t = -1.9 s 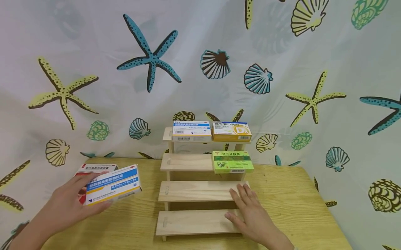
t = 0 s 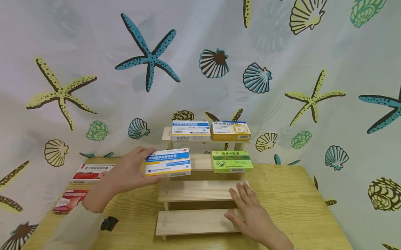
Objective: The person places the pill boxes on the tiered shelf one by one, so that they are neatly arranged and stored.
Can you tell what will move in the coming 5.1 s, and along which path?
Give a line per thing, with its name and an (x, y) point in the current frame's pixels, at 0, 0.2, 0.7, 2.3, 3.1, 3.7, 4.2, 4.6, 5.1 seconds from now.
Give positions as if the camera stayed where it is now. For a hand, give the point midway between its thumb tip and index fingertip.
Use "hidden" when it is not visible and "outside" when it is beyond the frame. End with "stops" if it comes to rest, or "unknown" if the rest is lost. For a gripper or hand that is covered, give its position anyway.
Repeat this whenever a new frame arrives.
white and blue pill box with yellow stripe: (168, 163) (172, 162) (180, 162) (189, 161) stops
left hand: (154, 160) (158, 159) (165, 158) (173, 156) (172, 156) (169, 155) (145, 159) (126, 164) (101, 173)

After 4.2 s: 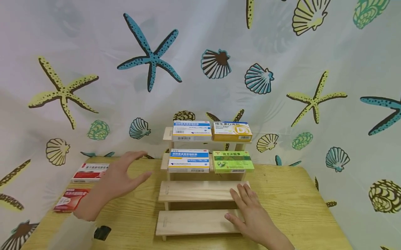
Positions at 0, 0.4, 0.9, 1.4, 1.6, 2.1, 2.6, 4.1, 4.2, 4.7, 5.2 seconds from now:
red pill box with figure picture: (75, 200) (75, 200) (75, 200) (75, 200) (75, 200) (79, 200) (80, 200) (82, 205) (83, 204) (94, 193) (120, 191)
left hand: (145, 158) (127, 164) (102, 172) (85, 182) (81, 182) (79, 185) (81, 188) (80, 200) (80, 200) (88, 189) (112, 185)

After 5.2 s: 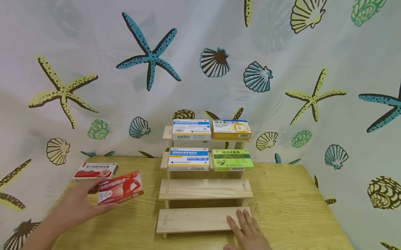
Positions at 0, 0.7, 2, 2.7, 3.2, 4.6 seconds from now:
red pill box with figure picture: (120, 188) (164, 191) (200, 189) stops
left hand: (112, 184) (152, 185) (184, 182) (187, 183) (186, 182) (140, 171)

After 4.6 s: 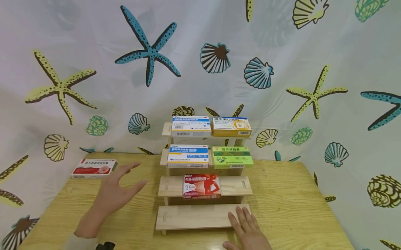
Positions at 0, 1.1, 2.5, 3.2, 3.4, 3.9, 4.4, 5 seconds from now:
left hand: (139, 168) (101, 166) (92, 173) (94, 173) (91, 171) (90, 170) (90, 172) (89, 174)

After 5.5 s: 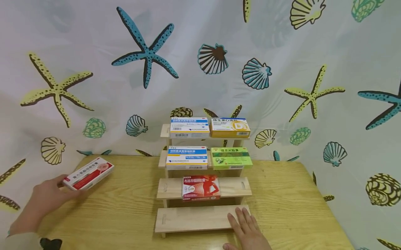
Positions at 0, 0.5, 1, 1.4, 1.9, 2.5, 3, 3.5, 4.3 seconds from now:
white pill box with red band: (88, 175) (98, 180) (125, 208) (137, 220) (158, 226) (182, 226) (192, 225) (194, 224) hidden
left hand: (78, 177) (83, 181) (105, 202) (117, 211) (138, 217) (160, 216) (169, 215) (171, 215) unknown

